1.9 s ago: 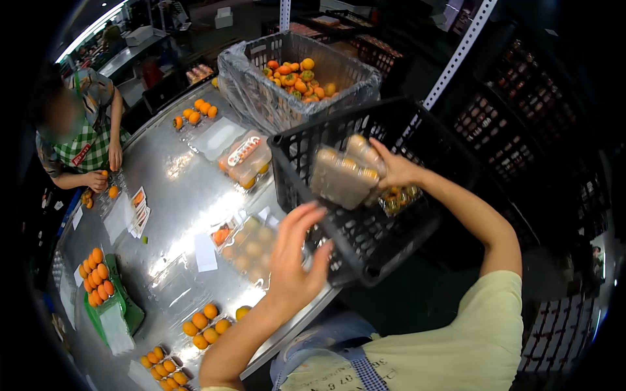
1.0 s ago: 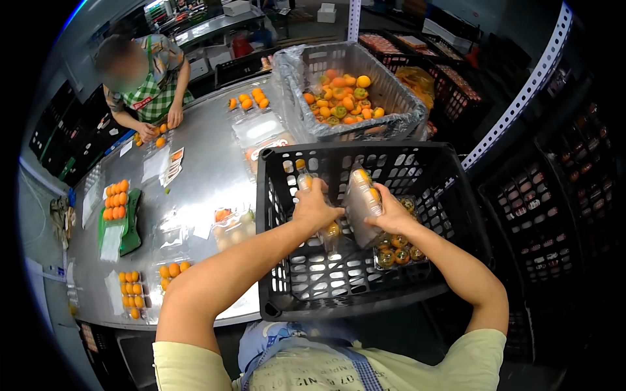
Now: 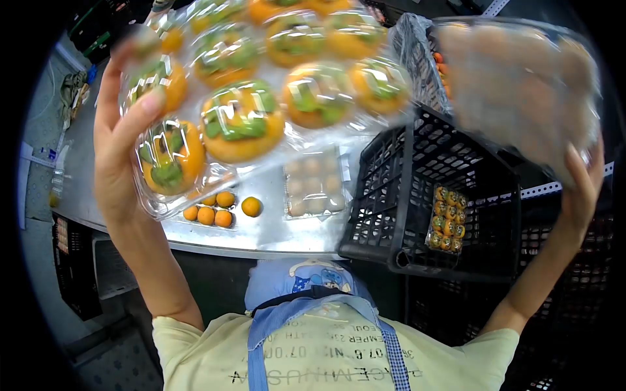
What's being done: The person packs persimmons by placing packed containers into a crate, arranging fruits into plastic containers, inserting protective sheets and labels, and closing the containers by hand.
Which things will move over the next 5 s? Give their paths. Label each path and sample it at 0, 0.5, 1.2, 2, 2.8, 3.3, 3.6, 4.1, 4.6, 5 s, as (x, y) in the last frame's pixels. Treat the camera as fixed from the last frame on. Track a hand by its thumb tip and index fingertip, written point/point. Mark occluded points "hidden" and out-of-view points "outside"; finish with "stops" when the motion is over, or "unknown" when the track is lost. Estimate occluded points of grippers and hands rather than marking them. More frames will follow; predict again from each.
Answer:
clear clamshell pack of persimmons: (254, 98) (164, 162) (243, 109) (296, 95) (300, 81) (304, 91) (308, 115) (311, 116) (316, 166) (313, 162)
clear clamshell pack of persimmons: (518, 93) (285, 145) (305, 144) (320, 118) (320, 118) (320, 118) hidden hidden hidden hidden
clear clamshell pack of persimmons: (448, 220) (448, 220) (448, 220) (448, 220) (446, 220) (454, 211) (464, 206) (478, 206) (501, 192) (399, 120)
left hand: (153, 92)/(141, 44) (133, 193)/(112, 172) (228, 125)/(207, 115) (296, 107)/(275, 101) (282, 92)/(268, 98) (289, 95)/(287, 98) (299, 126)/(288, 129) (303, 123)/(303, 127) (310, 190)/(295, 173) (291, 166)/(275, 164)
right hand: (570, 147)/(578, 109) (320, 129)/(290, 113) (333, 150)/(305, 143) (477, 176)/(477, 163) (455, 220)/(456, 226) (467, 207)/(467, 212) (479, 203)/(477, 209) (498, 209)/(492, 207) (525, 205)/(517, 197) (431, 110)/(421, 115)

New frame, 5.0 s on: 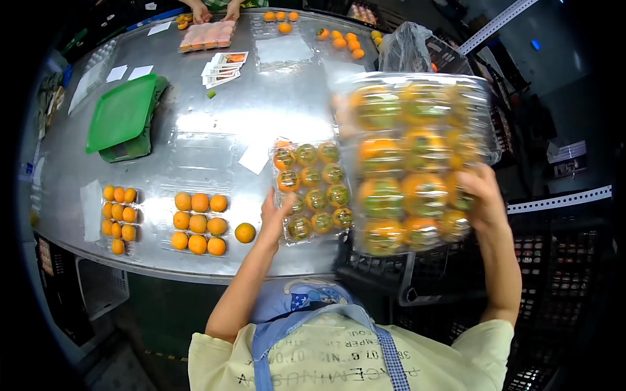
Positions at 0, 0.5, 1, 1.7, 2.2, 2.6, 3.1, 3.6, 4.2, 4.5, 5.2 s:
black plastic crate: (421, 249) (421, 249) (421, 249) (470, 263) (467, 316) (413, 339) (381, 324) (374, 292) (377, 297) hidden hidden
clear clamshell pack of persimmons: (313, 191) (305, 202) hidden hidden hidden hidden hidden hidden hidden hidden hidden
clear clamshell pack of persimmons: (416, 164) (322, 185) stops
left hand: (291, 197)/(271, 190) (309, 184)/(286, 164) (320, 180)/(296, 144) (425, 258)/(409, 224) (428, 347)/(455, 311) (420, 366)/(440, 342) (375, 271)/(399, 260) (377, 268)/(394, 256) (379, 278)/(390, 258) (276, 301)/(280, 294) (249, 250)/(242, 226)
right hand: (462, 176)/(444, 169) (351, 178)/(370, 168) (485, 286)/(483, 280) (485, 282)/(461, 280) (443, 350)/(436, 343) outside/(375, 388) (361, 343)/(359, 342) (352, 307)/(353, 305) (357, 306)/(356, 303) (328, 306)/(324, 303) (385, 194)/(373, 187)

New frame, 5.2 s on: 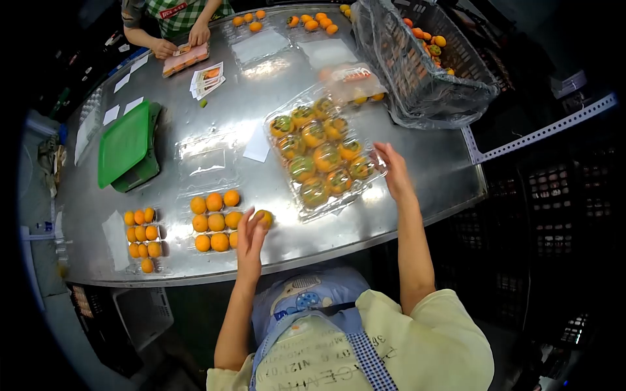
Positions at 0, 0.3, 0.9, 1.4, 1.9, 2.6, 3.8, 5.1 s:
clear clamshell pack of persimmons: hidden hidden hidden hidden (323, 156) (323, 156) (424, 155) (425, 156)
clear clamshell pack of persimmons: (321, 152) (318, 153) (305, 156) (314, 151) (413, 160) (412, 159) (396, 161) (396, 161)
clear clamshell pack of persimmons with white sheet: (324, 189) (324, 189) (324, 189) (324, 189) (324, 189) (324, 189) (324, 189) (324, 220)
left hand: (260, 228)/(252, 208) (304, 158)/(273, 158) (289, 170)/(283, 170) (318, 156)/(298, 153) (418, 157)/(388, 151) (410, 170)/(383, 148) (410, 178)/(401, 158) (305, 246)/(313, 247)
right hand: (387, 146)/(375, 145) (360, 124)/(343, 132) (337, 150)/(346, 134) (357, 146)/(351, 129) (435, 160)/(428, 152) (430, 152)/(447, 133) (441, 172)/(444, 164) (384, 212)/(363, 179)

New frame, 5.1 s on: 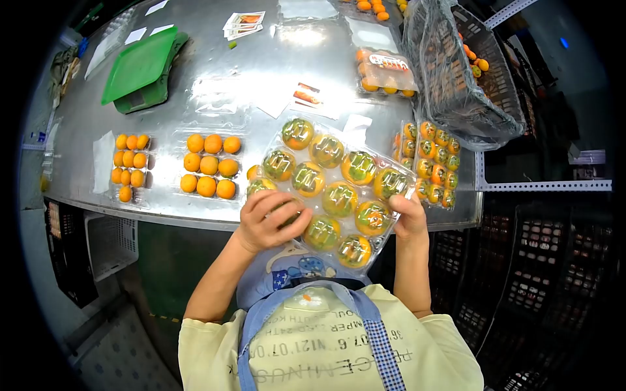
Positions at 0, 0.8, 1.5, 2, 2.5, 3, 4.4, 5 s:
clear clamshell pack of persimmons with white sheet: (328, 191) (331, 184) (326, 163) (329, 160) (328, 161) (335, 159) (342, 168) (332, 178)
left hand: (300, 212)/(309, 215) (312, 189)/(319, 178) (277, 175)/(275, 161) (293, 192)/(294, 189) (293, 192)/(296, 192) (309, 177)/(301, 173) (299, 191)/(298, 190) (302, 187)/(299, 187)
right hand: (394, 201)/(379, 162) (347, 212)/(343, 203) (298, 213)/(296, 210) (293, 193)/(279, 178) (291, 194)/(280, 180) (348, 197)/(345, 193) (296, 189)/(294, 175) (326, 158)/(312, 141)

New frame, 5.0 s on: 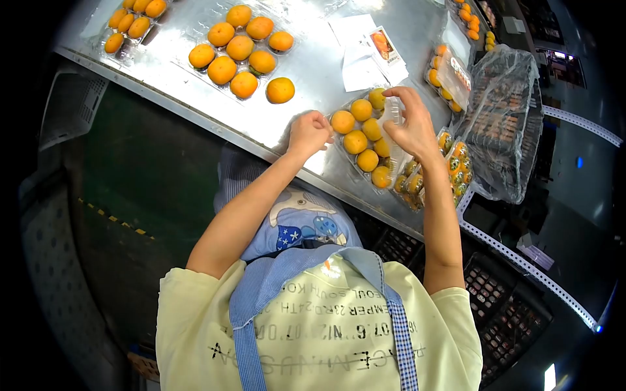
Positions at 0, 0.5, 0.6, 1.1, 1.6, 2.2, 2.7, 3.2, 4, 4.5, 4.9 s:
clear clamshell pack of persimmons with white sheet: (372, 139) (378, 138) (374, 139) (377, 131) (378, 136) (360, 136) (356, 132) (341, 150) (343, 235) (320, 259) (307, 249)
left hand: (330, 129)/(327, 127) (367, 109)/(364, 113) (356, 95)/(350, 97) (333, 125)/(327, 118) (333, 116)/(329, 119) (307, 129)/(306, 130) (321, 138)/(316, 143) (301, 138)/(298, 142) (314, 219)/(318, 205) (336, 171)/(361, 166) (346, 182)/(372, 183)
right hand: (395, 120)/(390, 95) (385, 120)/(383, 93) (367, 123)/(373, 94) (348, 170)/(356, 154) (358, 157)/(353, 156) (358, 179)/(352, 175) (348, 174)/(345, 175) (319, 187)/(315, 185) (332, 256)/(333, 245) (319, 260)/(316, 261) (308, 248)/(303, 251)

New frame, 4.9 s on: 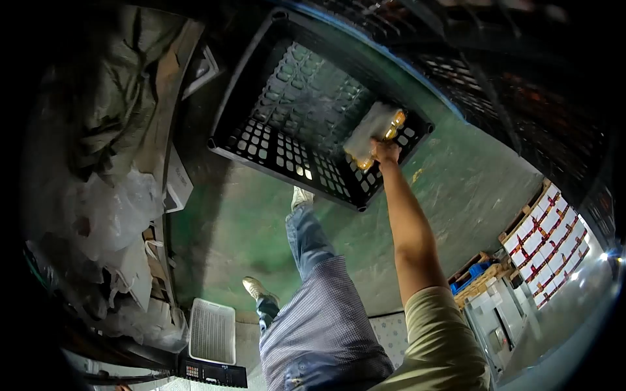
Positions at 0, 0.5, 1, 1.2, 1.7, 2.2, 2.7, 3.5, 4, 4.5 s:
single yellow-orange persimmon: (119, 376) (119, 376) (119, 376) (119, 376) (119, 376) (119, 376) (119, 376) (119, 376) (114, 375) outside
right hand: (373, 136)/(378, 141) (362, 143)/(380, 137) (382, 140)/(388, 134) (378, 136)/(386, 128) (369, 144)/(370, 131) (345, 168)/(343, 154) outside outside (122, 385)/(110, 379) outside

